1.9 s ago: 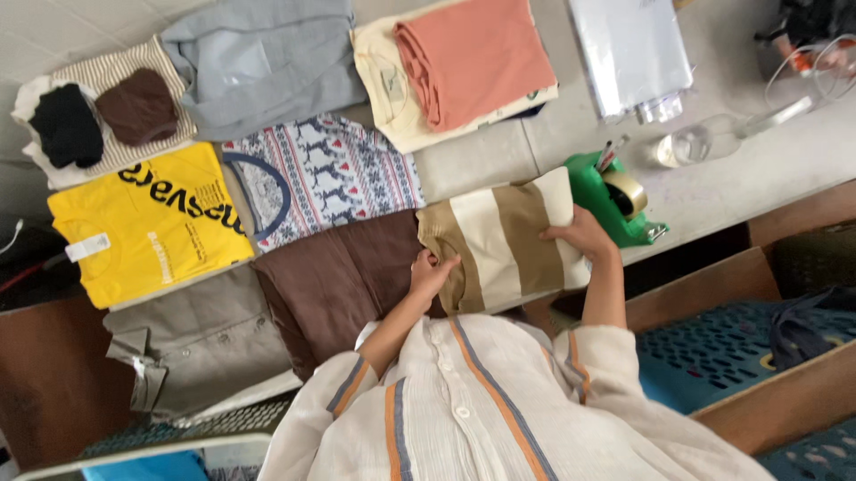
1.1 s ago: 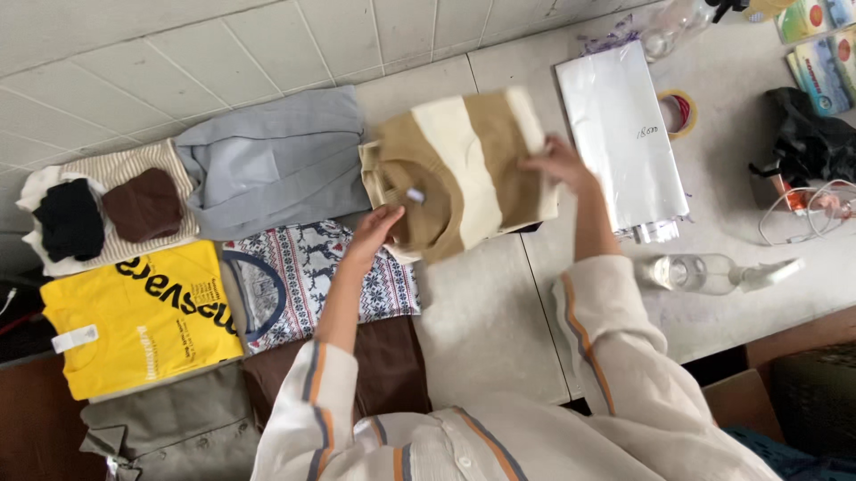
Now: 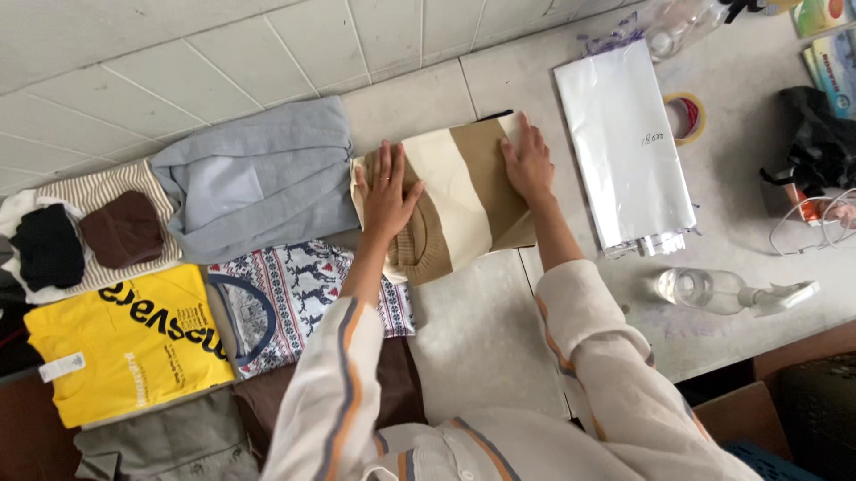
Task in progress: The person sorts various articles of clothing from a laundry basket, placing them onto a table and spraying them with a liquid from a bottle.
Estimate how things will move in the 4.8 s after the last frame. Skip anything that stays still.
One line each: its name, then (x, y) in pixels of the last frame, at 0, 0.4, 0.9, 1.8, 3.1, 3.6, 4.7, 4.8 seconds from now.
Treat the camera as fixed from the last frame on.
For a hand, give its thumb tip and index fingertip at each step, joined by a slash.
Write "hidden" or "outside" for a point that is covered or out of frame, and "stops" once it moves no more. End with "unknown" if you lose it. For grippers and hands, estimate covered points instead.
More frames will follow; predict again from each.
tan and cream striped sweater: (452, 198) (451, 202) (451, 202) (451, 202) (406, 321) (378, 337) hidden hidden
reindeer patterned shirt: (301, 297) (301, 297) (301, 297) (451, 173) (427, 244) (402, 263) hidden hidden
folded brown trousers: (381, 387) (381, 387) (381, 387) (381, 387) (381, 387) (325, 422) (339, 396) (371, 335)
left hand: (423, 182)/(401, 146) (337, 315)/(327, 304) (344, 363)/(360, 357) (387, 244)/(392, 241) (373, 294)/(351, 300) (301, 420)/(257, 429) (295, 415)/(274, 370) (331, 357)/(309, 323)
right hand: (502, 141)/(521, 114) (512, 231)/(525, 221) (352, 301)/(369, 293) (541, 181)/(551, 171) (505, 219)/(511, 215) (430, 359)/(449, 344) (434, 391)/(460, 323) (456, 320)/(478, 280)

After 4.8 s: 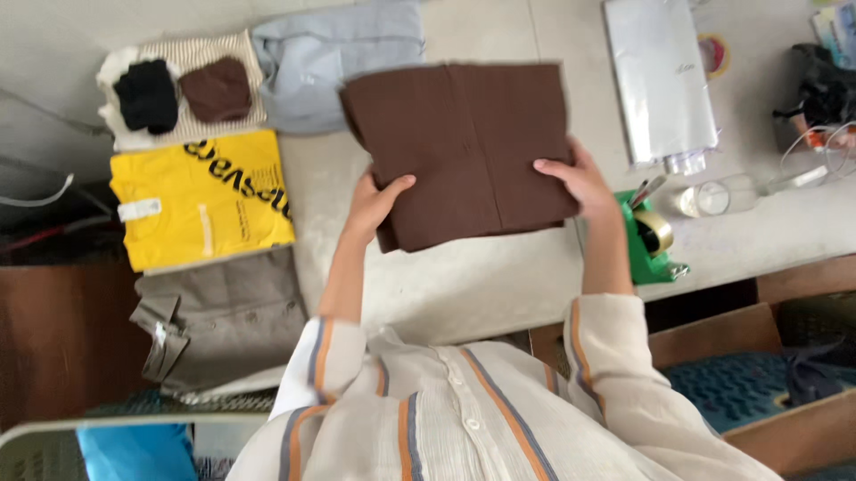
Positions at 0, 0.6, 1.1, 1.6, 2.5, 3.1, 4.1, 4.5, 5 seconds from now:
folded brown trousers: (461, 154) (461, 176) (402, 244) (394, 286) stops
light blue-grey garment: (328, 56) (328, 56) (328, 56) (337, 54) (372, 52) (336, 215) (340, 159) stops
grey collared shirt: (221, 318) (221, 318) (221, 318) (221, 318) (221, 318) (221, 318) (226, 309) (244, 290) (199, 272)
left hand: (419, 179)/(392, 166) (409, 165)/(365, 163) (338, 234)/(311, 248) (264, 134)/(275, 141) (332, 74)/(320, 105) (306, 264)/(298, 259) (231, 340)/(234, 369) (197, 338)/(214, 363) (131, 335)/(139, 339)
right hand: (526, 167)/(543, 144) (539, 139)/(552, 135) (458, 197)/(468, 186) (422, 67)/(442, 73) (443, 78)/(462, 60) (413, 197)/(446, 175) (324, 368)/(310, 341) (276, 317)/(305, 297) (191, 307)/(194, 267)

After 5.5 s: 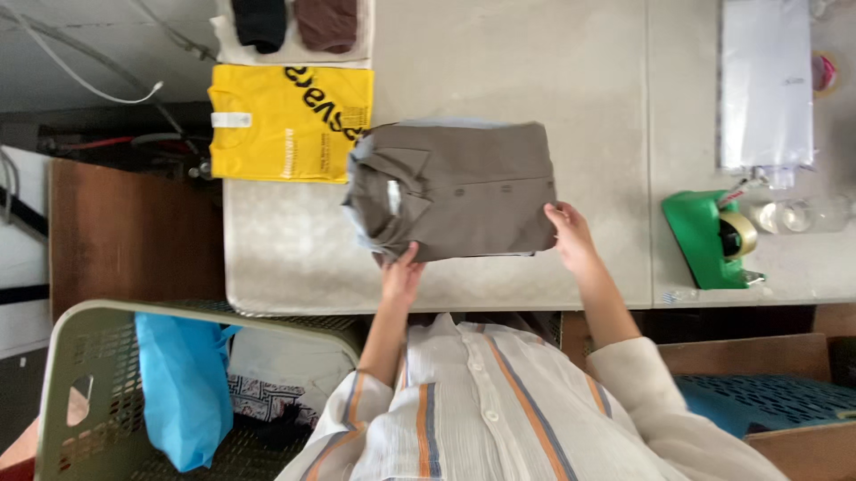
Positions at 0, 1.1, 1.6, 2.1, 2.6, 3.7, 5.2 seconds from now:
grey collared shirt: (455, 190) (451, 183) (353, 184) stops
yellow printed T-shirt: (290, 123) (290, 123) (299, 129) (299, 105) (449, 147) (451, 181) (457, 250)
thin-striped shirt with black and brown underwear: (294, 29) (294, 29) (294, 29) (294, 29) (294, 29) (294, 29) (430, 17)
left hand: (415, 243)/(404, 238) (415, 193)/(401, 168) (313, 178)/(325, 194) (258, 141)/(272, 141) (375, 214)/(368, 205) (420, 165)/(400, 134) (378, 52)/(346, 31)
right hand: (543, 208)/(550, 206) (499, 179)/(518, 153) (362, 134)/(382, 137) (322, 82)/(327, 59) (535, 146)/(546, 125) (493, 168)/(516, 143) (498, 47)/(540, 9)

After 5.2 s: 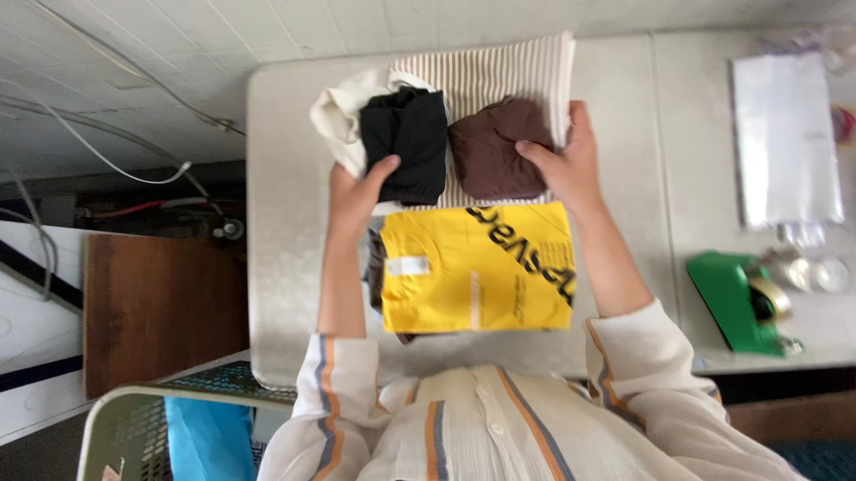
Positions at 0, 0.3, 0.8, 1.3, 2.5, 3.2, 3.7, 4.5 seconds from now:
grey collared shirt: (374, 274) (374, 274) (374, 274) (354, 254) hidden hidden hidden hidden
yellow printed T-shirt: (477, 267) (477, 267) (477, 267) (441, 312) (290, 149) stops
thin-striped shirt with black and brown underwear: (449, 131) (489, 272) (487, 273) (461, 253) (303, 61) stops
olive green laundry basket: (181, 434) (181, 434) (181, 434) (181, 434) (181, 434) (265, 473) outside (249, 468)
white shirt with patterned panel: (292, 449) (292, 449) (292, 449) (292, 449) (292, 449) (292, 449) (297, 479) outside
left hand: (399, 161)/(368, 137) (440, 271)/(407, 251) (430, 293)/(391, 281) (375, 292)/(383, 305) (296, 370)/(300, 355) outside outside outside
right hand: (516, 149)/(555, 110) (544, 267)/(577, 241) (554, 278)/(582, 259) (537, 260)/(524, 260) (455, 351)/(455, 352) (332, 460)/(327, 446) outside/(233, 468) outside

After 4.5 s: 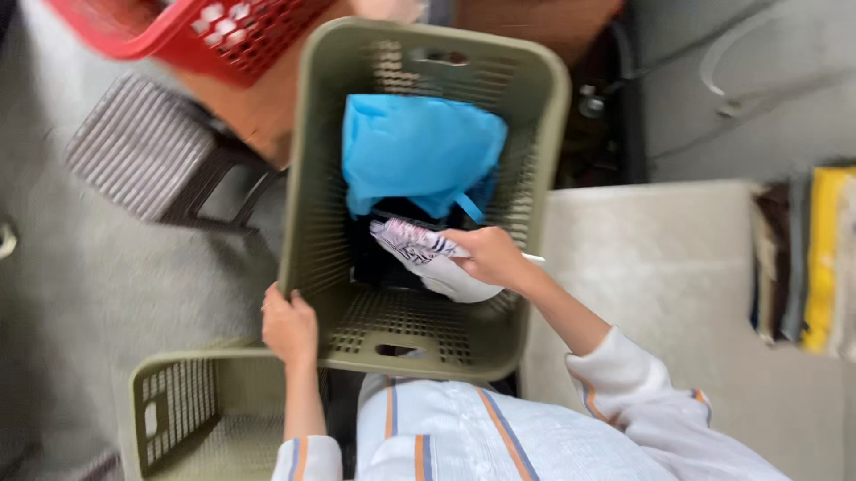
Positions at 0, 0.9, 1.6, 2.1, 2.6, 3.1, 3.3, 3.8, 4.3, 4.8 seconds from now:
olive green laundry basket: (421, 200) (381, 197) (403, 208) (426, 197) (427, 203) (426, 199) (427, 205) (402, 211) (401, 192) (400, 190)
white shirt with patterned panel: (435, 261) (681, 261) (697, 262) stops
black T-shirt with white lettering: (388, 261) (388, 261) (388, 261) (409, 256) (412, 245) (397, 250) (409, 269) (625, 245) (580, 271) (578, 297)
yellow printed T-shirt: hidden hidden hidden hidden hidden hidden (388, 234) (795, 202) (551, 233) (555, 238)
left hand: (294, 297)/(278, 288) (273, 291)/(253, 290) (287, 306)/(270, 304) (288, 298)/(269, 294) (288, 301)/(269, 296) (292, 293)/(275, 288) (295, 293)/(277, 287) (287, 291)/(271, 293) (282, 286)/(264, 289) (284, 288)/(264, 288)
right hand: (453, 258)/(442, 235) (633, 309)/(664, 294) (463, 251)/(460, 231) (412, 208)/(412, 203) (420, 188)/(431, 182) (414, 233)/(405, 223) (441, 269)/(417, 249) (687, 320)/(717, 306) (590, 331)/(587, 340) (575, 360)/(583, 375)

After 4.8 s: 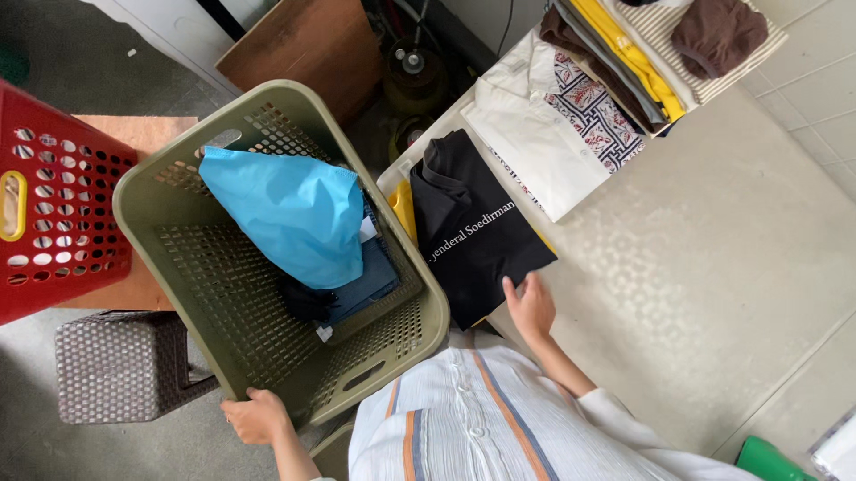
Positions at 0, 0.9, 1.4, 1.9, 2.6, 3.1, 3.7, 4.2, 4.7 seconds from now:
olive green laundry basket: (281, 254) (288, 267) (285, 257) (277, 255) (268, 240) (270, 241) (280, 254) (294, 263) (290, 250)
black T-shirt with white lettering: (475, 227) (486, 199) (483, 186) (471, 194) (551, 270) (583, 325) (571, 324) stops
bright blue tote bag: (292, 214) (292, 214) (292, 214) (292, 214) (292, 214) (292, 214) (292, 214) (300, 213) (350, 314)
left hand: (245, 393)/(229, 404) (247, 395)/(234, 407) (248, 394)/(238, 406) (244, 397)/(237, 410) (243, 393)/(227, 403) (243, 390)/(227, 400) (255, 402)/(233, 409) (243, 382)/(219, 394) (351, 362)/(344, 352)
right hand: (504, 280)/(520, 286) (508, 170)/(521, 166) (442, 181)/(440, 164) (510, 238)/(530, 238) (605, 313)/(617, 294) (636, 380)/(646, 368) (623, 334)/(640, 326) (316, 230)/(324, 200) (332, 320)/(332, 324)

